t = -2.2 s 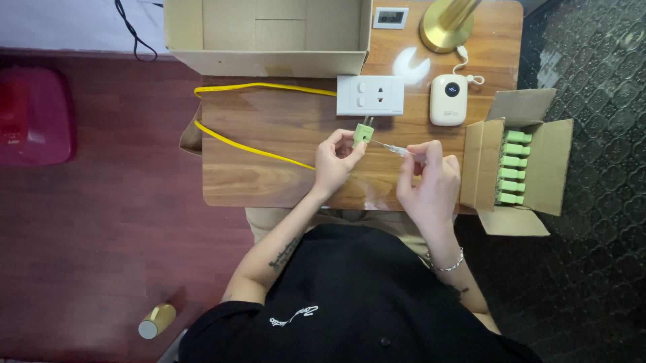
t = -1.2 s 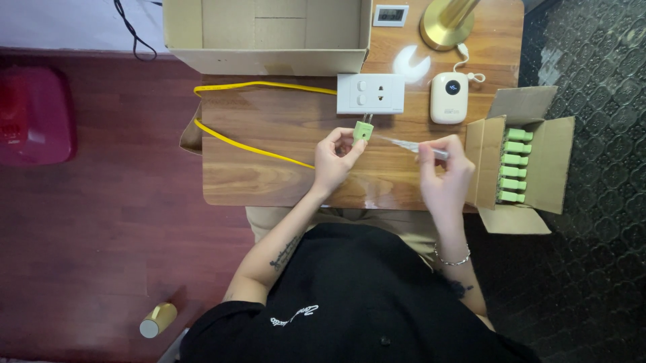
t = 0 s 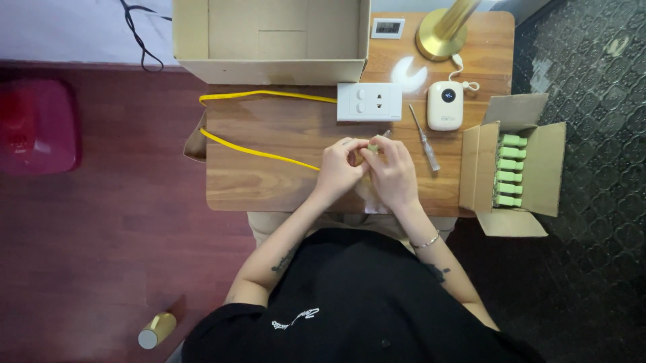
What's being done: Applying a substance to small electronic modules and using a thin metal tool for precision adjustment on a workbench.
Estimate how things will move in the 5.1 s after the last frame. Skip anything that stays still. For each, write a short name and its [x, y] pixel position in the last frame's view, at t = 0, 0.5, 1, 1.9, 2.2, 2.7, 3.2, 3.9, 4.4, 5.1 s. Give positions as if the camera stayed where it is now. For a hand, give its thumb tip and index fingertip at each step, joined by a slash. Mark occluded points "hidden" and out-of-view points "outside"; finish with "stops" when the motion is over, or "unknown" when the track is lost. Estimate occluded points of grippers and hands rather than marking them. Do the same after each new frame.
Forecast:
green plug with yellow cable: [372, 148] [386, 101] [384, 95] [382, 96] stops
left hand: [369, 159]/[370, 145] [364, 155]/[376, 144] [360, 120]/[357, 98] [360, 122]/[359, 98] [362, 124]/[357, 110] [362, 122]/[353, 108] [362, 121]/[347, 93] stops
right hand: [368, 155]/[363, 151] [386, 106]/[385, 95] [374, 98]/[381, 86] [376, 98]/[379, 84] [375, 99]/[379, 86] [372, 100]/[379, 83] [373, 103]/[379, 88] stops

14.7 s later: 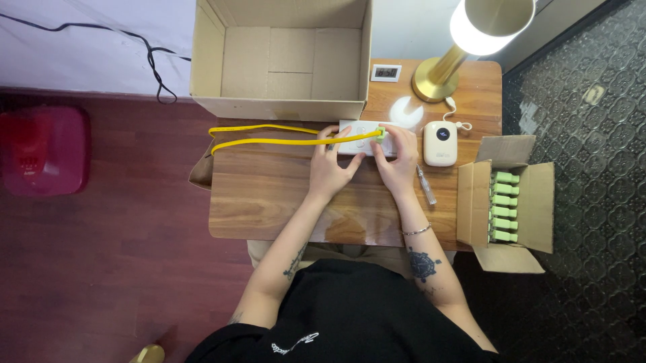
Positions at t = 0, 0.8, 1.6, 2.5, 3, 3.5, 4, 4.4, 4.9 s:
left hand: [364, 156]/[349, 128] [364, 156]/[349, 128] [364, 155]/[349, 128] [364, 155]/[355, 127] [364, 155]/[363, 132] [363, 157]/[362, 141] [369, 163]/[364, 144] [367, 156]/[355, 126] [368, 156]/[351, 123]

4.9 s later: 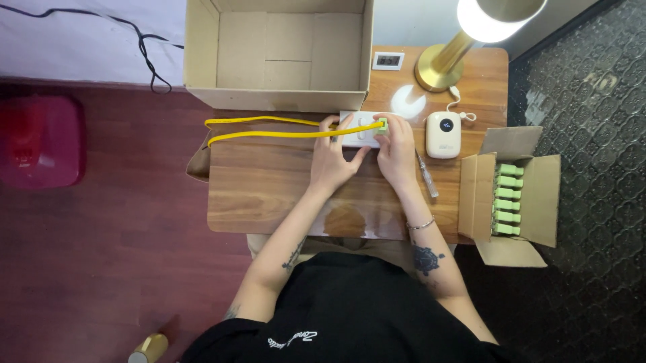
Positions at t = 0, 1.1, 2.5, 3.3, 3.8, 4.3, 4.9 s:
green plug with yellow cable: [382, 125] [386, 163] [369, 179] stops
clear-handled tester screwdriver: [425, 171] [425, 171] [428, 166] [393, 167] [389, 167] [376, 182] [378, 174]
left hand: [369, 149]/[351, 115] [364, 194]/[369, 186] [374, 188]/[367, 173] stops
right hand: [375, 134]/[374, 119] [384, 171]/[389, 154] [429, 173]/[439, 175] [386, 163]/[390, 157] [372, 163]/[384, 158] [372, 178]/[363, 181] [372, 171]/[378, 168]

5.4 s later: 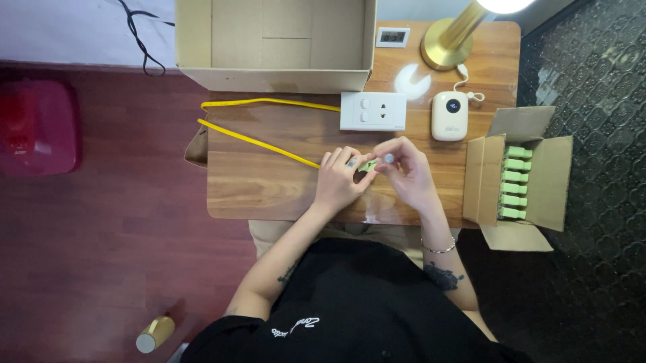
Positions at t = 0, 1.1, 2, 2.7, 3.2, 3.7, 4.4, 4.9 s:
clear-handled tester screwdriver: [384, 160] [383, 161] [386, 157] [385, 155] [388, 158] [390, 164] [387, 159] [436, 156]
right hand: [370, 164]/[378, 155] [370, 164]/[382, 154] [393, 152]/[376, 145] [393, 154]/[378, 137] [395, 154]/[376, 145] [373, 166]/[384, 160] [386, 158]/[385, 150] [439, 159]/[448, 155]

